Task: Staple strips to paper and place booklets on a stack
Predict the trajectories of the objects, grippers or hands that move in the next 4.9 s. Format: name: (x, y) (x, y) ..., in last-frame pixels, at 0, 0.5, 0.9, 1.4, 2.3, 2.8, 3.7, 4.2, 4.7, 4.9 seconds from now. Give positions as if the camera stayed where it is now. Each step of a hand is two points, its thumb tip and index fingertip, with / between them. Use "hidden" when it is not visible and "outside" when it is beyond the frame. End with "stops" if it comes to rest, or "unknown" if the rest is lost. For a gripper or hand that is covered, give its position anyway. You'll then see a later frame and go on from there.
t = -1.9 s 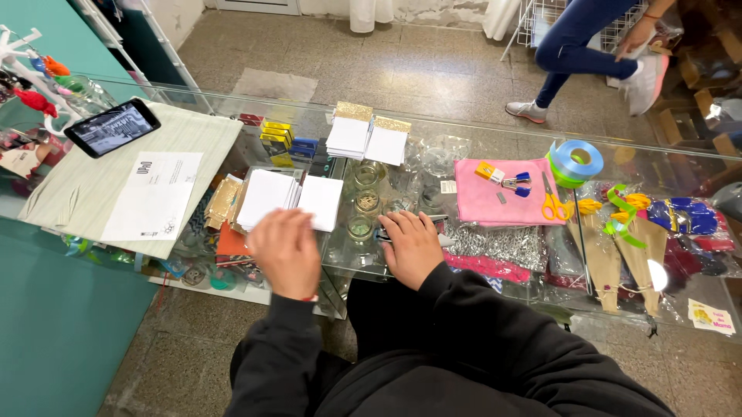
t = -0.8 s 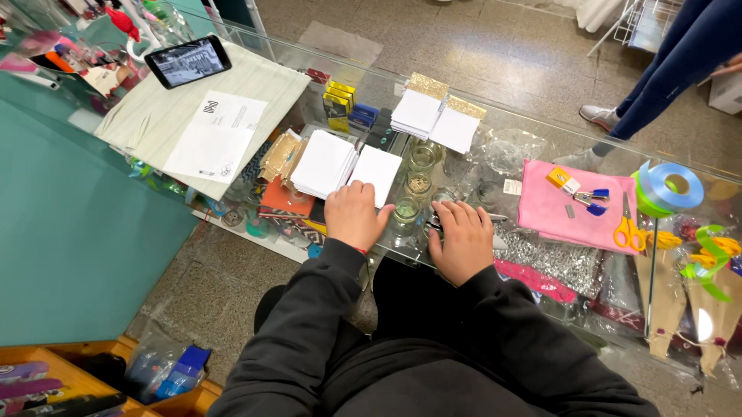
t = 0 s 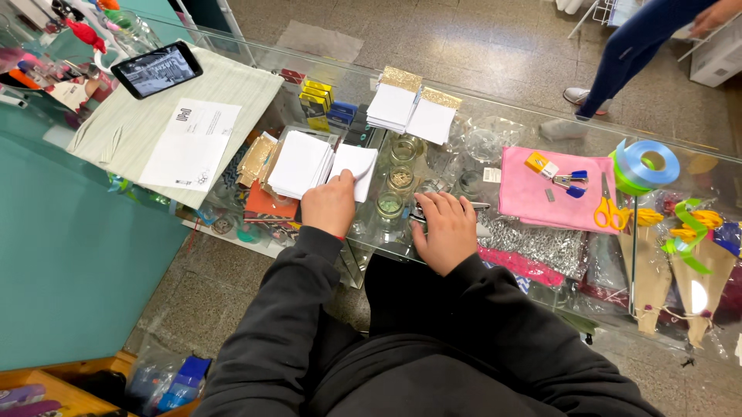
small bunch of white paper sheets: (354, 166) (350, 140) (395, 158) (416, 202) (409, 200) (404, 205) stops
gold glitter strip: hidden hidden hidden hidden hidden hidden (257, 151) (315, 130) (396, 166) (403, 175)
left hand: (351, 182)/(345, 188) (337, 164)/(331, 171) (380, 206)/(383, 191) (404, 215)/(401, 185) (399, 208)/(397, 193) (386, 215)/(384, 196) (247, 166)/(245, 156) (299, 139)/(303, 127) (379, 164)/(385, 157) (387, 172)/(394, 166)
right hand: (414, 225)/(417, 196) (393, 212)/(387, 191) (386, 176)/(377, 174) (414, 207)/(414, 194) (419, 208)/(416, 194) (413, 212)/(414, 202) (414, 210)/(414, 206) (412, 207)/(411, 198) stops

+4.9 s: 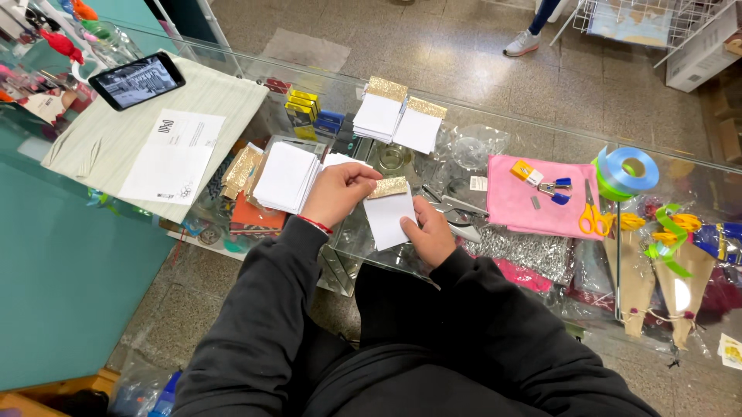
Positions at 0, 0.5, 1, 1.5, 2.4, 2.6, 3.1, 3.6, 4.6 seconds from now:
small bunch of white paper sheets: (390, 217) (392, 223) (399, 203) (409, 183) (390, 179) (383, 174) (372, 170) (387, 170) (397, 168)
gold glitter strip: (388, 186) (387, 196) (378, 183) (380, 195) (407, 203) (404, 197) (396, 189) (412, 192) (422, 190)
metal plier stapler: (452, 213) (452, 213) (452, 213) (452, 213) (438, 200) (439, 206) (418, 210) (423, 213) (429, 209)
left hand: (372, 184)/(379, 177) (386, 201)/(380, 198) (384, 191)/(376, 193) (384, 190)/(375, 192) (400, 204)/(394, 199) (396, 201)/(389, 196) (391, 194)/(385, 191) (400, 199)/(394, 198) (414, 200)/(406, 200)
right hand: (404, 220)/(398, 209) (402, 222)/(397, 208) (409, 208)/(413, 190) (405, 211)/(413, 197) (434, 206)/(449, 183) (426, 220)/(455, 193) (413, 225)/(432, 204) (416, 224)/(426, 212) (421, 216)/(435, 220)

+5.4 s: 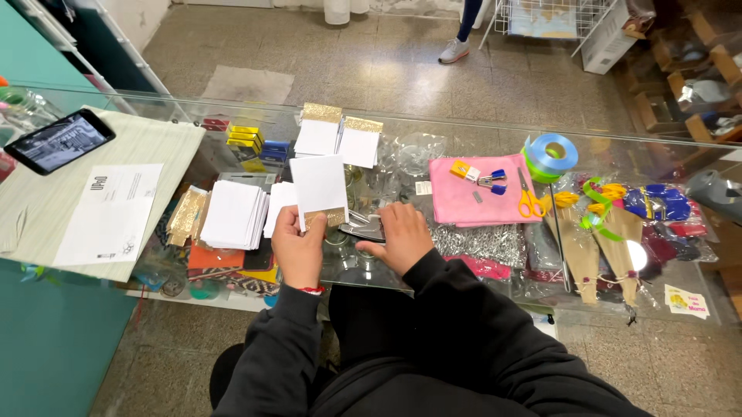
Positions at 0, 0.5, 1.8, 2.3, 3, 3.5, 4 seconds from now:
small bunch of white paper sheets: (320, 188) (334, 193) (379, 149) (356, 145) stops
gold glitter strip: (326, 217) (329, 221) (385, 129) (361, 126) stops
left hand: (322, 217)/(313, 212) (329, 221)/(318, 210) (360, 238)/(355, 228) (357, 240)/(357, 231) (360, 243)/(361, 239) (373, 249)/(369, 250) (280, 204)/(309, 242)
right hand: (358, 248)/(380, 215) (359, 254)/(379, 220) (391, 157)/(390, 158) (363, 151)/(372, 156) (374, 146)/(374, 159) (373, 195)/(373, 191) (390, 168)/(375, 204)

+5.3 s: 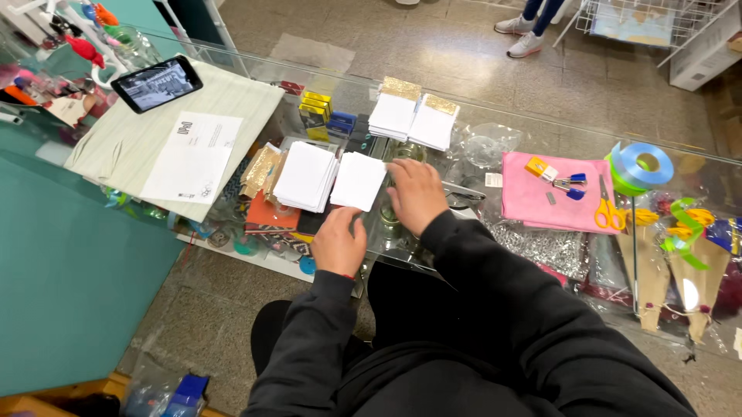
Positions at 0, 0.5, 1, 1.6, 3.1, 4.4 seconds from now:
small bunch of white paper sheets: (358, 181) (354, 182) (352, 182) (354, 181) (398, 209) (418, 203)
left hand: (358, 222)/(359, 212) (353, 221)/(356, 209) (352, 222)/(356, 209) (351, 221)/(355, 208) (380, 217)/(378, 209) (408, 213)/(406, 207)
right hand: (390, 190)/(389, 166) (369, 183)/(373, 159) (366, 181)/(369, 160) (367, 182)/(369, 158) (413, 212)/(409, 200) (429, 206)/(433, 187)

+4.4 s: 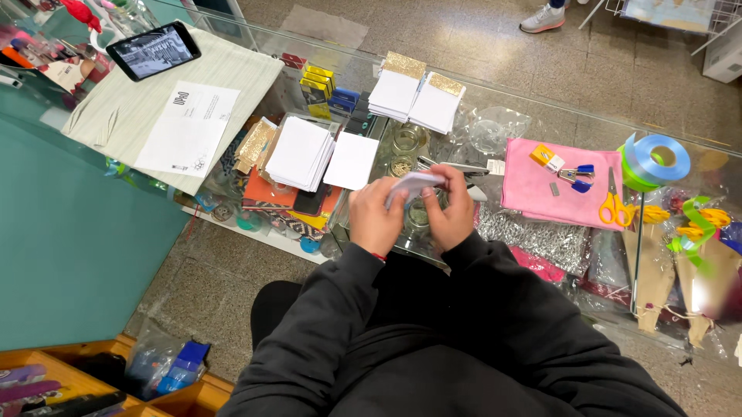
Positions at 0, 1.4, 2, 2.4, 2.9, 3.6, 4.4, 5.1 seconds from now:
left hand: (404, 195)/(403, 189) (391, 198)/(393, 182) (391, 193)/(394, 186) (387, 196)/(389, 187) (254, 151)/(258, 139) (341, 159)/(353, 150) (347, 160)/(366, 141) (347, 151)/(360, 140)
right hand: (426, 189)/(431, 170) (416, 190)/(416, 190) (423, 187)/(420, 187) (415, 191)/(414, 189) stops

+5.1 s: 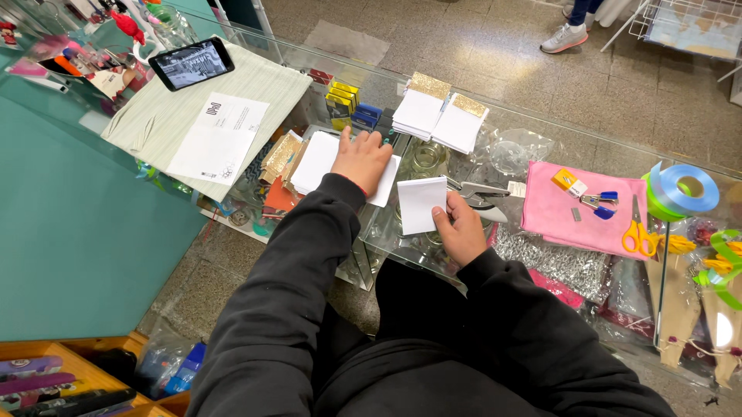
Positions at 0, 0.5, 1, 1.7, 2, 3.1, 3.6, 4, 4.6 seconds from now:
few white paper sheets: (320, 161) (413, 178) hidden hidden hidden hidden hidden hidden hidden
left hand: (369, 167)/(383, 156) (410, 176)/(415, 173) (432, 207)/(414, 167) (420, 209)/(416, 191) (408, 203)/(415, 195) (403, 193)/(405, 188) (404, 203)/(404, 191) (408, 205)/(407, 192) (286, 151)/(284, 144)

